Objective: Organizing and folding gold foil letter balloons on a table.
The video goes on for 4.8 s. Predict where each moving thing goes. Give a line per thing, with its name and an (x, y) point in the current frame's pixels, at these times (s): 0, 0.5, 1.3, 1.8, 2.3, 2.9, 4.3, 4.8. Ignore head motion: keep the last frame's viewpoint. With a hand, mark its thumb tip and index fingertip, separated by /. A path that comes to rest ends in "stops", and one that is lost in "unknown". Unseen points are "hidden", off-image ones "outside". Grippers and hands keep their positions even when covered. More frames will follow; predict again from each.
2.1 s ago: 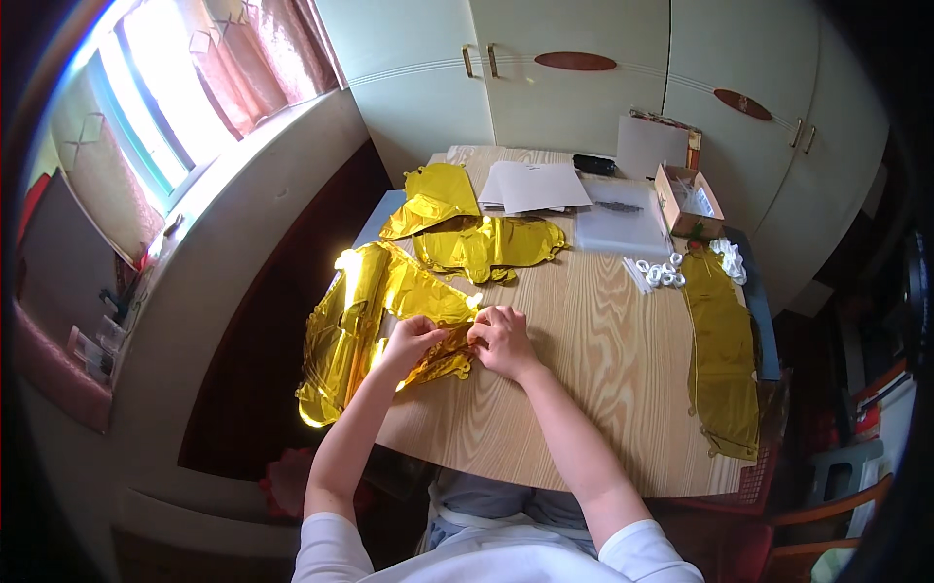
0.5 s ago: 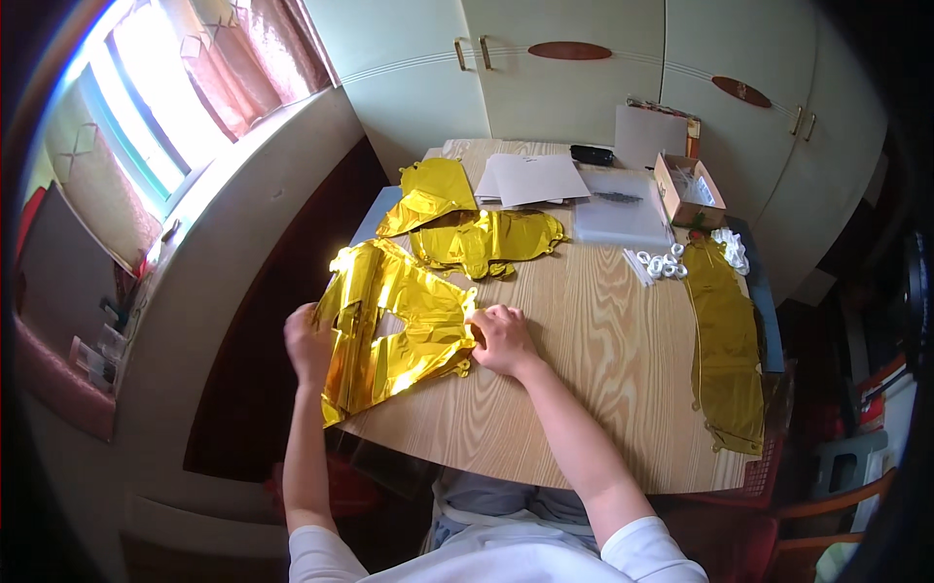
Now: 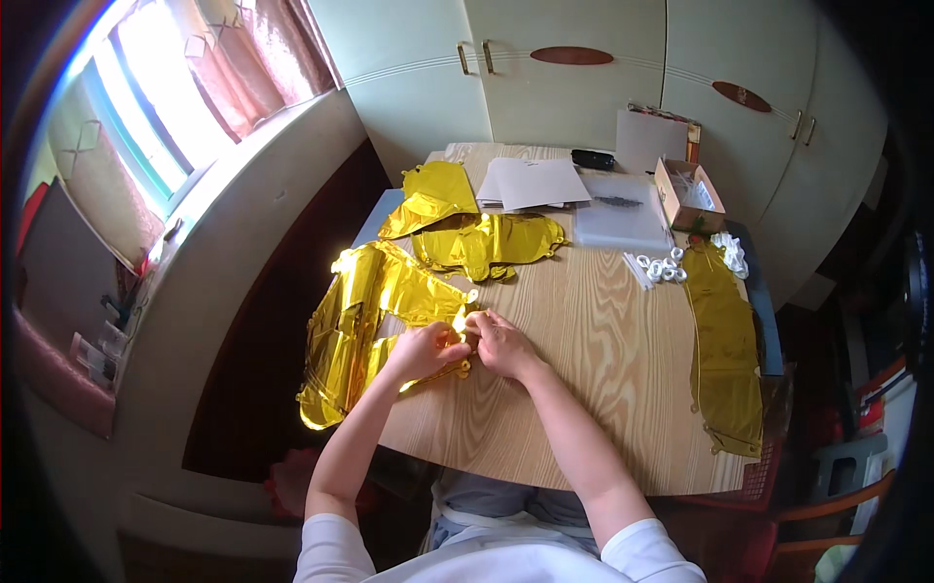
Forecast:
left hand: (466, 347)/(448, 336) (418, 321)/(412, 326) (296, 317)/(301, 323) (289, 349)/(282, 350) (463, 357)/(455, 341) (461, 348)/(445, 351) (367, 302)/(361, 309) (289, 313)/(289, 326)
right hand: (482, 339)/(471, 323) (466, 345)/(462, 329) (482, 335)/(474, 338) (488, 331)/(478, 334) (484, 335)/(481, 337) (478, 343)/(480, 321) (492, 330)/(490, 331) (494, 327)/(491, 329)

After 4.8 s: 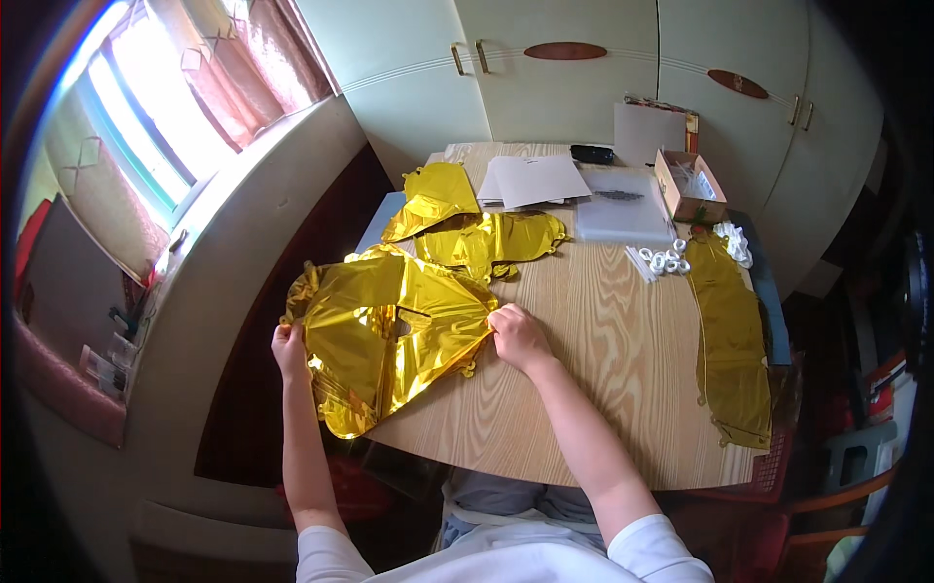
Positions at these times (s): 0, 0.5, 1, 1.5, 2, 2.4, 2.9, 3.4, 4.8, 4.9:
left hand: (296, 318)/(296, 330) (309, 352)/(307, 361) (427, 335)/(420, 323) (482, 331)/(474, 314) (443, 313)/(441, 316) (460, 321)/(459, 318) (486, 337)/(482, 332) (485, 336)/(482, 330) (469, 322)/(459, 334) (473, 323)/(456, 337)
right hand: (498, 325)/(496, 327) (509, 317)/(506, 318) (495, 299)/(507, 291) (482, 316)/(491, 303) (499, 319)/(504, 298) (499, 317)/(502, 300) (494, 312)/(500, 328) (487, 312)/(495, 322) (484, 322)/(493, 322) (484, 323)/(489, 320)

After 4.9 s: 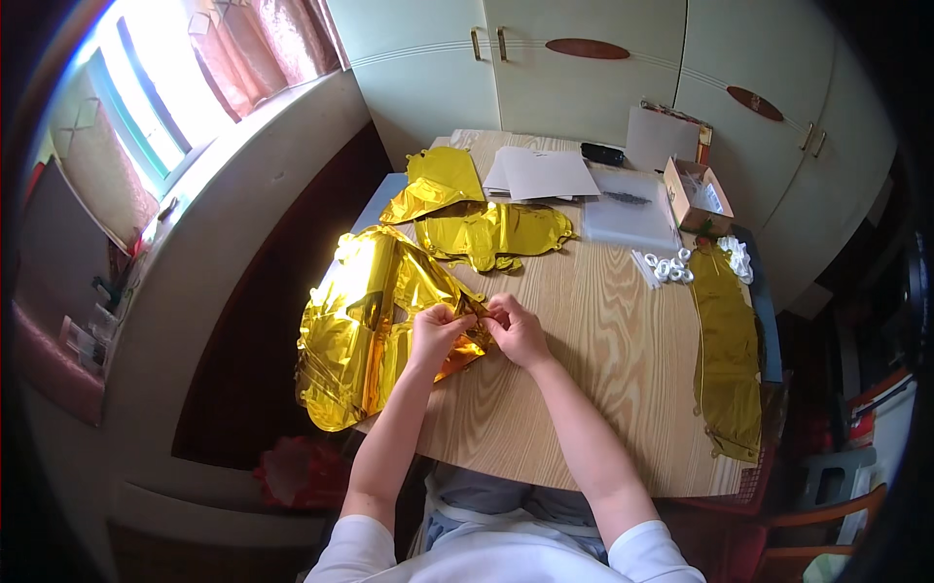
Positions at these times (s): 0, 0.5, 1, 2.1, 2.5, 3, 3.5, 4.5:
left hand: (471, 315)/(453, 328) (474, 309)/(464, 327) (472, 317)/(467, 321) (366, 282)/(366, 292) (345, 281)/(345, 288) (298, 272)/(301, 282) (286, 310)/(289, 323) (486, 304)/(467, 291)
right hand: (484, 316)/(489, 314) (469, 330)/(486, 309) (484, 313)/(492, 310) (492, 309)/(501, 311) (494, 309)/(502, 311) (495, 309)/(505, 311) (496, 308)/(504, 311) (493, 318)/(484, 311)

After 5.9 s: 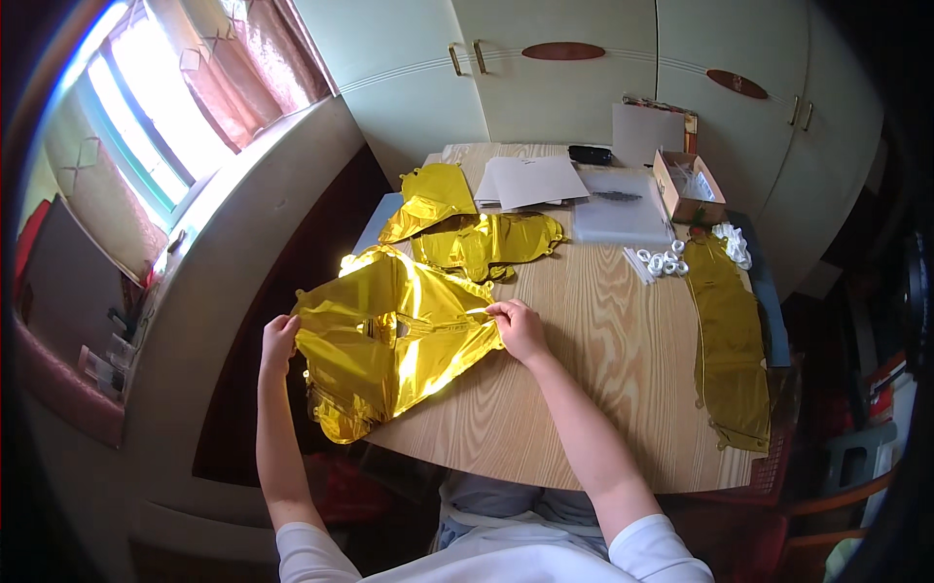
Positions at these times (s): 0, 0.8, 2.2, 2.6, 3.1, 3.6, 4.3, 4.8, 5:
left hand: (298, 316)/(300, 326) (437, 317)/(432, 319) (421, 312)/(414, 316) (351, 311)/(356, 311) (304, 316)/(304, 327) (292, 352)/(293, 360) (301, 367)/(316, 369) (310, 311)/(314, 311) (362, 300)/(363, 302)

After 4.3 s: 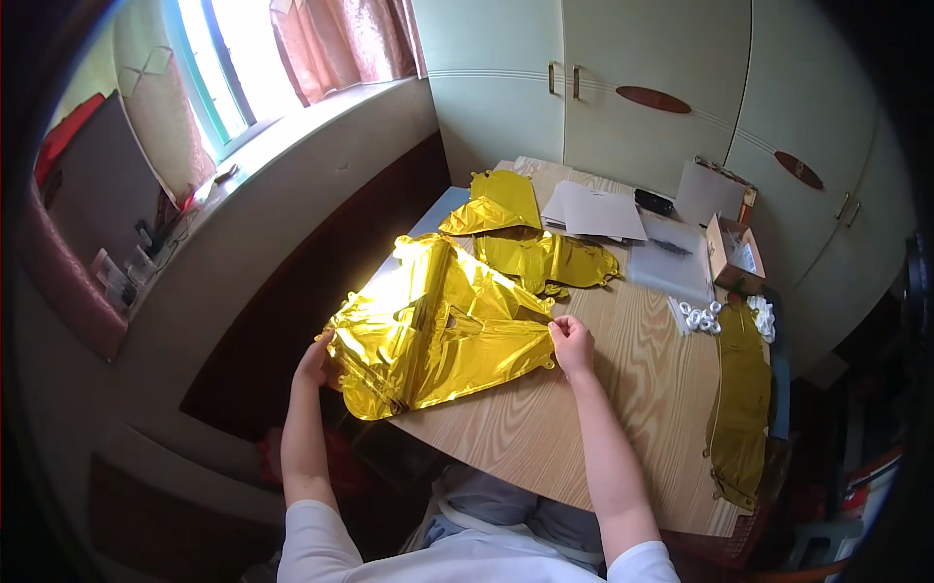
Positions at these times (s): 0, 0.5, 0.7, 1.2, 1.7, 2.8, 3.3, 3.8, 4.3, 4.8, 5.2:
stack of gold foil letter A balloons: (432, 329) (444, 324) (452, 325) (442, 325) (433, 321) (431, 321) (433, 342) (440, 326) stops
single gold foil letter A balloon: hidden hidden hidden hidden hidden (457, 309) (430, 301) (377, 278) (299, 253) (240, 217) (224, 268)
left hand: (332, 330)/(345, 336) (368, 278)/(371, 279) (429, 281)/(428, 283) (502, 359)/(500, 357) (470, 357)/(471, 352) (466, 346)/(465, 345) (455, 331)/(451, 338) (322, 261)/(318, 265) (232, 221)/(227, 225) (173, 171)/(165, 183) (178, 194)/(176, 194)
right hand: (550, 322)/(553, 324) (551, 323)/(554, 324) (545, 327)/(548, 325) (532, 334)/(530, 327) (521, 333)/(526, 320) (530, 333)/(535, 319) (520, 338)/(528, 315) (486, 376)/(485, 350) (484, 377)/(482, 349) (486, 378)/(485, 349) (477, 361)/(482, 345)

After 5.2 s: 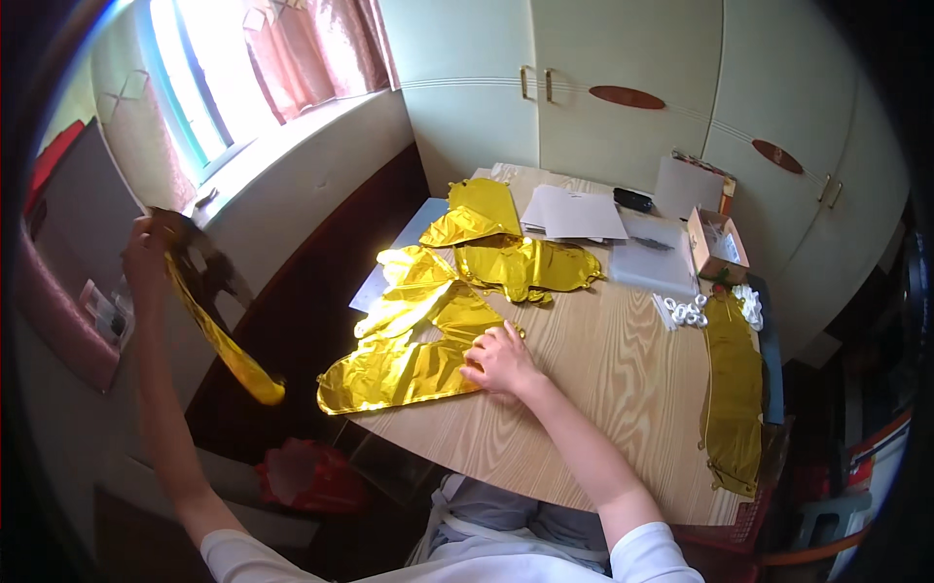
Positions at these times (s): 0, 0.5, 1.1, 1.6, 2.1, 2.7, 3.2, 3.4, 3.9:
stack of gold foil letter A balloons: (420, 338) (408, 339) (438, 290) stops
single gold foil letter A balloon: (209, 294) (274, 417) (304, 428) (450, 399) (556, 390) (568, 396) (596, 398) (613, 399) (609, 401)
left hand: (158, 222)/(157, 222) (213, 427)/(203, 427) (233, 403)/(228, 400) (462, 304)/(439, 305) (565, 230)/(563, 230) (586, 310)/(584, 313) (569, 315)/(570, 292) (608, 413)/(628, 365) (586, 450)/(599, 400)
right hand: (466, 372)/(470, 355) (448, 305)/(437, 296) (415, 268)/(403, 259) unknown

